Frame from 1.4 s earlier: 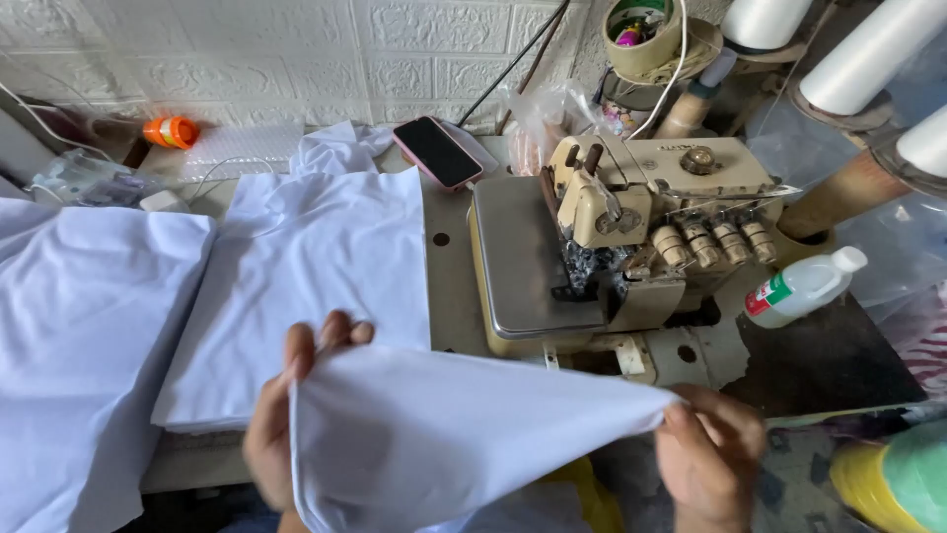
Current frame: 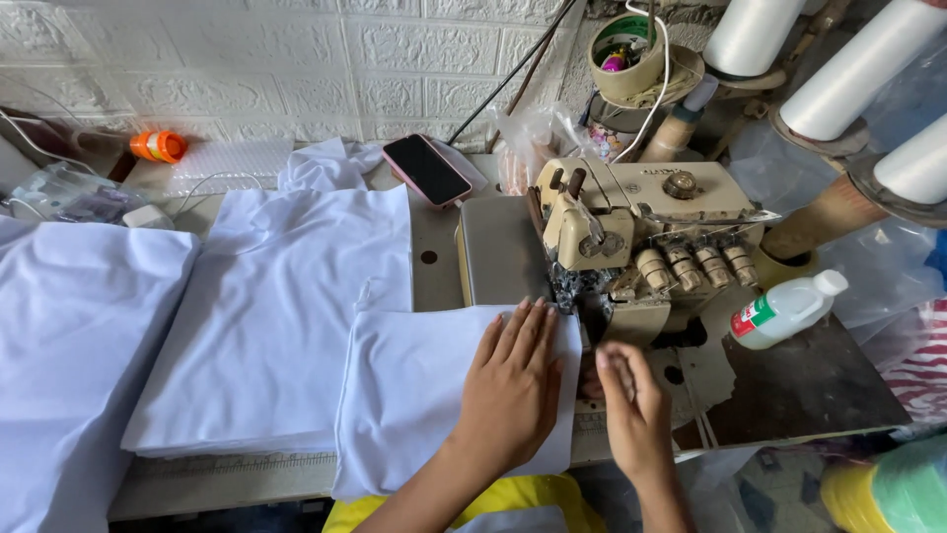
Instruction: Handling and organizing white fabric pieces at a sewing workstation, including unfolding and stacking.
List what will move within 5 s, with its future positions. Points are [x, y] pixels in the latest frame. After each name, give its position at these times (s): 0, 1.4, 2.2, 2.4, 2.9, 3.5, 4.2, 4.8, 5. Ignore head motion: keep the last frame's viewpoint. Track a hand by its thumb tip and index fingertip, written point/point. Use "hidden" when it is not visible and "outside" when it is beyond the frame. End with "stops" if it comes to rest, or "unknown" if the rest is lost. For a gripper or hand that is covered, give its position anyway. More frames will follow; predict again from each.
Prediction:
white fabric piece: [444, 397] [552, 446] [510, 336] [503, 310] [585, 428] [624, 472] [575, 424] [562, 481] [540, 453]
left hand: [561, 363]/[554, 311] [539, 525]/[571, 513] [530, 380]/[535, 359] [513, 341]/[519, 316] outside/[595, 514] [563, 505]/[505, 506] [542, 389]/[578, 386] [548, 472]/[544, 459] [430, 396]/[441, 409]
right hand: [604, 362]/[595, 357] [604, 500]/[609, 519] [581, 330]/[578, 330] [594, 323]/[592, 321] [619, 331]/[614, 346] [692, 384]/[698, 413] [601, 456]/[630, 488] [592, 450]/[598, 473] [647, 412]/[612, 397]

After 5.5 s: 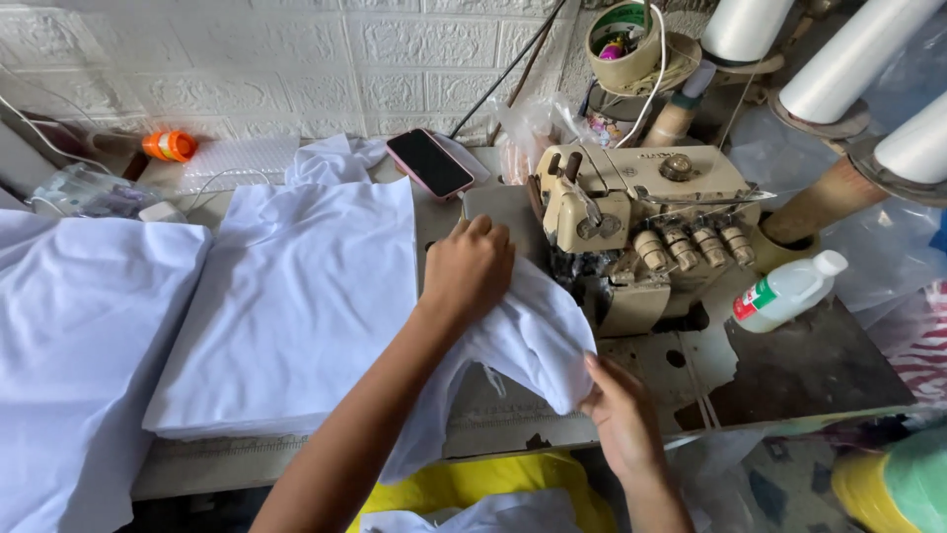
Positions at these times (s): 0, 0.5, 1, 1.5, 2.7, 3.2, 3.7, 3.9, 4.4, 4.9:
white fabric piece: [518, 341] [522, 360] [519, 345] [516, 327] [556, 431] [512, 417] [498, 388] [494, 377] [505, 374] [510, 374]
left hand: [506, 242]/[493, 254] [558, 351]/[546, 293] [573, 341]/[547, 274] [523, 307]/[513, 260] [512, 437]/[491, 405] [415, 378]/[434, 392] [416, 348]/[416, 375] [405, 351]/[420, 365] [383, 357]/[386, 405] [443, 435]/[445, 365]
right hand: [588, 362]/[566, 354] [564, 398]/[566, 336] [591, 376]/[608, 347] [617, 356]/[607, 344] [642, 485]/[620, 437] unknown

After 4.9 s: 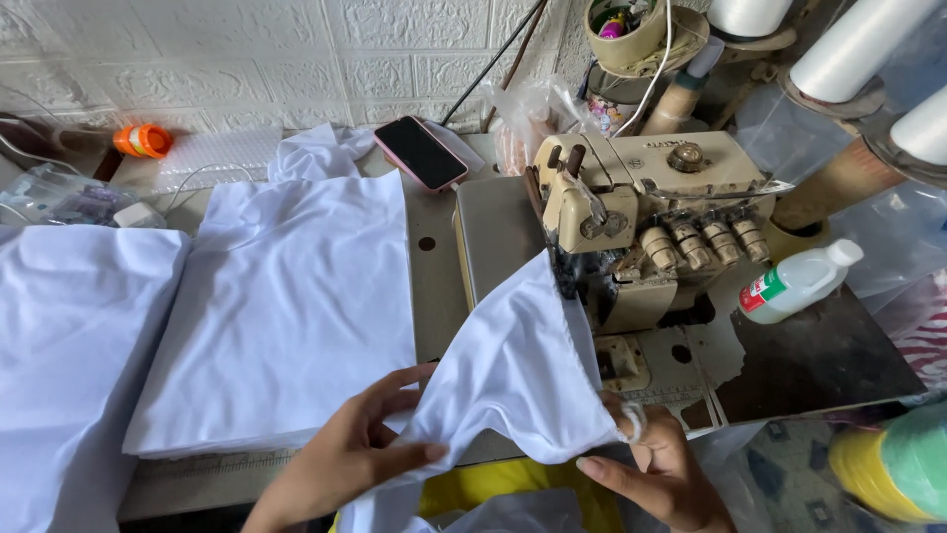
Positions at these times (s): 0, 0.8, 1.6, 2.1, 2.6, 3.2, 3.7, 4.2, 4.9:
white fabric piece: [511, 378] [471, 329] [531, 411] outside stops
left hand: [441, 449]/[442, 371] [419, 397]/[424, 387] [482, 452]/[500, 428] [387, 438]/[394, 401] [386, 422]/[391, 416] [366, 394]/[372, 395] [368, 423]/[370, 402] [361, 404]/[368, 396] [347, 395]/[353, 386]
right hand: [582, 460]/[563, 430] [535, 358]/[516, 322] [607, 364]/[598, 354] [549, 470]/[563, 473] [496, 489]/[497, 485] [397, 424]/[383, 407] [391, 407]/[379, 408] [386, 398]/[362, 378] [371, 380]/[361, 375]

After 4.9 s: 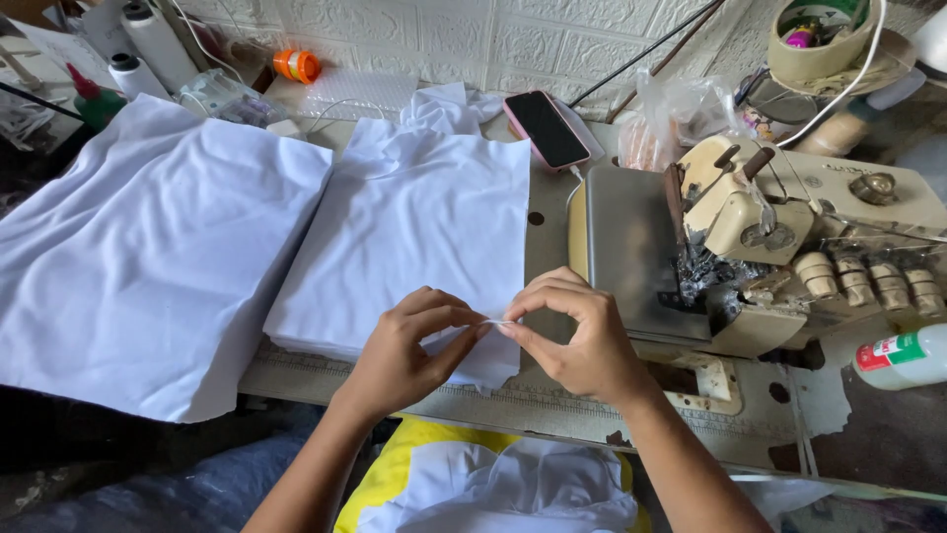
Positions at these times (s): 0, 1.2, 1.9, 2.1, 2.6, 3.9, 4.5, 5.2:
white fabric piece: [414, 249] [417, 233] [415, 208] [428, 85] [577, 411] [543, 355] [604, 401] [622, 431]
left hand: [479, 333]/[485, 326] [396, 314]/[410, 297] [252, 214]/[268, 209] [238, 65]/[250, 66] [351, 318]/[380, 280] [694, 351]/[690, 292] [560, 388]/[532, 395] [617, 464]/[611, 492]
right hand: [507, 325]/[501, 318] [515, 286]/[511, 283] [513, 151]/[511, 153] [623, 39]/[625, 36] outside [673, 398]/[670, 380] [656, 462]/[648, 454] [677, 497]/[684, 507]

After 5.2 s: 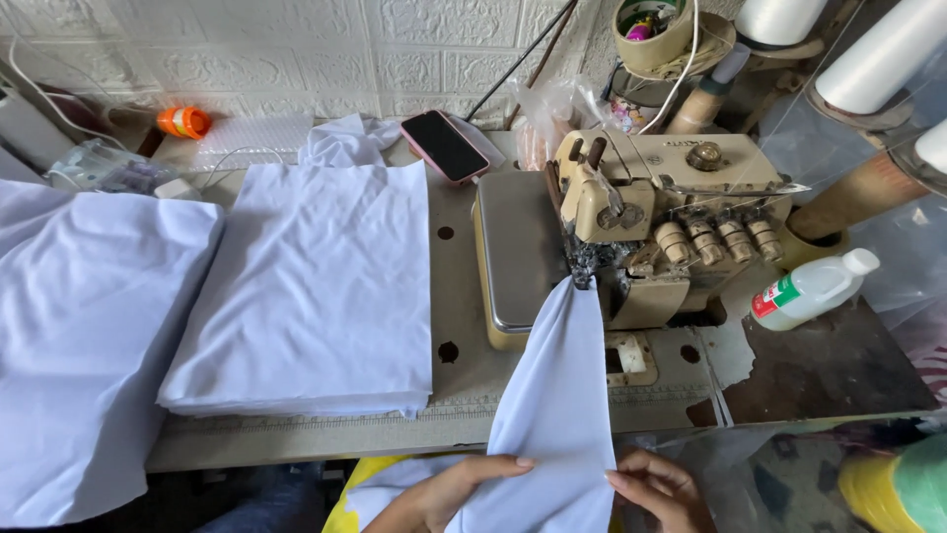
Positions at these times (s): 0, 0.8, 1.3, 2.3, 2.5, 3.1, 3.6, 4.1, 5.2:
white fabric piece: [550, 422] [522, 321] [504, 318] [607, 466] [494, 471] [503, 516] [477, 426] [462, 409] [480, 383]
left hand: [531, 457]/[541, 485] [545, 355]/[552, 338] [521, 391]/[538, 385] [477, 392]/[497, 392] [476, 399]/[478, 413] [443, 465]/[449, 494] [348, 374]/[361, 386] [542, 371]/[550, 320] [579, 332]/[545, 274]
right hand: [611, 474]/[618, 482] [602, 325]/[602, 324] [587, 354]/[565, 315] [762, 433]/[728, 432] outside/[564, 523] outside/[560, 469] [598, 379]/[603, 368] [584, 330]/[586, 316] [584, 444]/[582, 434]

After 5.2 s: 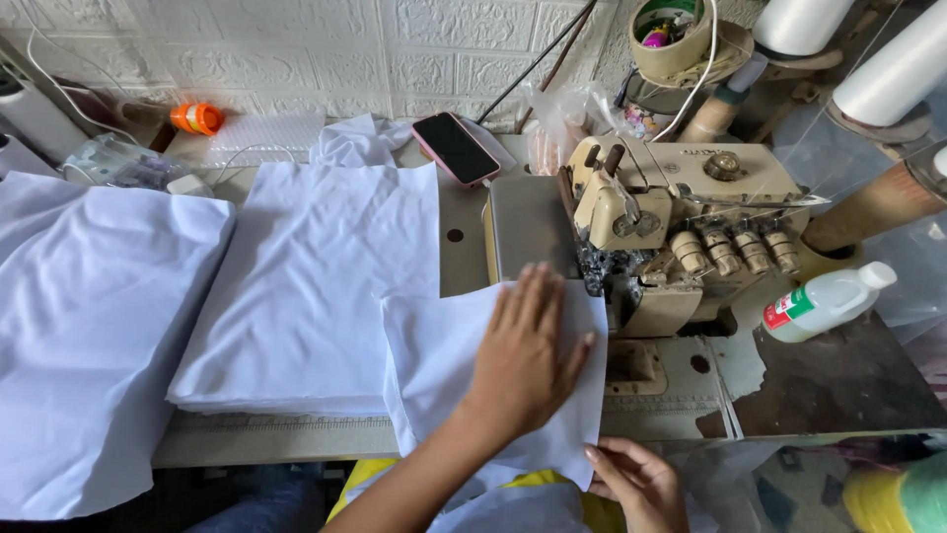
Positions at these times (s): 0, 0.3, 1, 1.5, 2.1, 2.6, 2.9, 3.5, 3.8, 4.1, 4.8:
white fabric piece: [488, 385] [542, 406] [564, 427] [550, 360] [519, 276] [620, 403] [618, 435] [528, 447] [554, 407] [569, 463] [537, 341]
left hand: [590, 336]/[557, 278] [521, 381]/[479, 383] [560, 469]/[541, 470] [559, 422]/[564, 378] [531, 303]/[521, 305] [584, 490]/[581, 455] [609, 442]/[605, 403] [529, 358]/[552, 391] [538, 369]/[568, 353] [566, 452]/[553, 436] [535, 237]/[530, 241]
right hand: [591, 449]/[589, 440] [592, 450]/[592, 446] [620, 482]/[621, 483] [621, 382]/[618, 386] [617, 341]/[608, 330] [651, 303]/[635, 319] [651, 385]/[635, 415] [642, 390]/[617, 378] [608, 417]/[601, 405] [590, 439]/[588, 449] [611, 374]/[596, 383]

